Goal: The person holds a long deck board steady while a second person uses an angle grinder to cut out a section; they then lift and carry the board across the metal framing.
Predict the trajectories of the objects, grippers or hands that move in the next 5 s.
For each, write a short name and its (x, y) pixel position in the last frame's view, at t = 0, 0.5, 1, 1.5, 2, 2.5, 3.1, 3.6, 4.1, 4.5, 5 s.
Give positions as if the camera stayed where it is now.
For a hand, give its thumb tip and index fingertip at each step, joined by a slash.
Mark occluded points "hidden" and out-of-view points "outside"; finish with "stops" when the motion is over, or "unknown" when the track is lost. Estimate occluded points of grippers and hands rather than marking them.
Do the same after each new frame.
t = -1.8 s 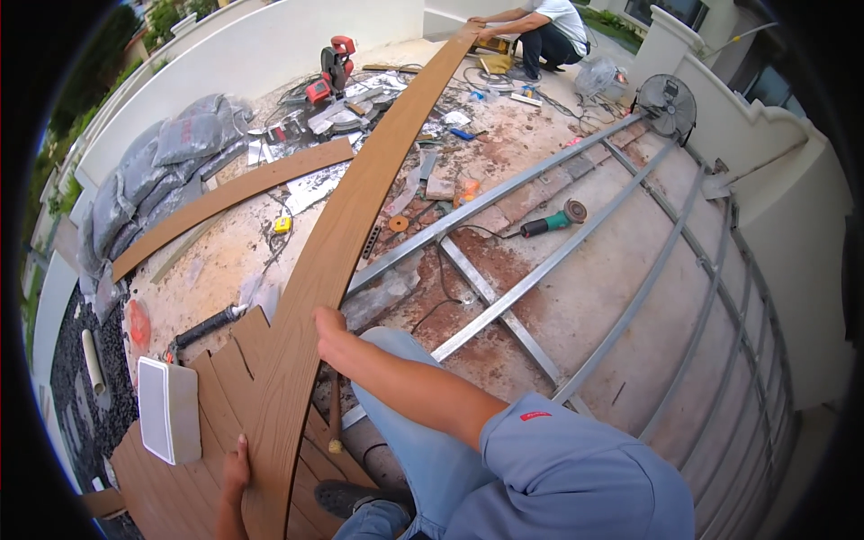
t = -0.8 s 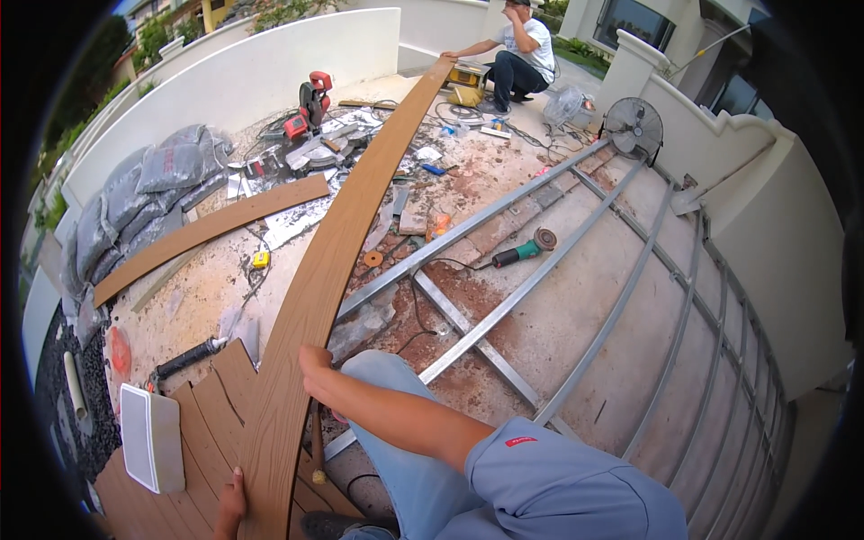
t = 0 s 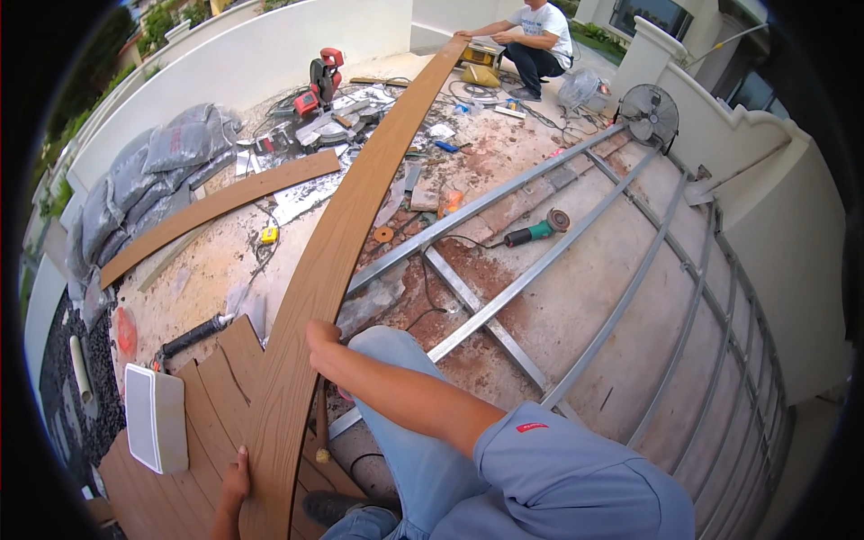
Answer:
long brown wood-grain deck board: (332, 246) (320, 258) (340, 250) (346, 253) (352, 252) (364, 261) (370, 237) (375, 228) (372, 228) hidden hidden
left hand: (239, 454)/(237, 474) (241, 455)/(242, 478) (254, 453)/(253, 475) (262, 459)/(262, 482) (270, 465)/(272, 487) (282, 463)/(282, 487) (286, 474)/(289, 492) (292, 474)/(296, 484) (290, 475)/(298, 483) unknown
right hand: (303, 333)/(313, 336) (306, 332)/(309, 336) (319, 333)/(318, 334) (326, 334)/(329, 333) (329, 335)/(335, 334) (367, 318)/(381, 282) (509, 405)/(513, 406) (507, 401)/(513, 404) unknown

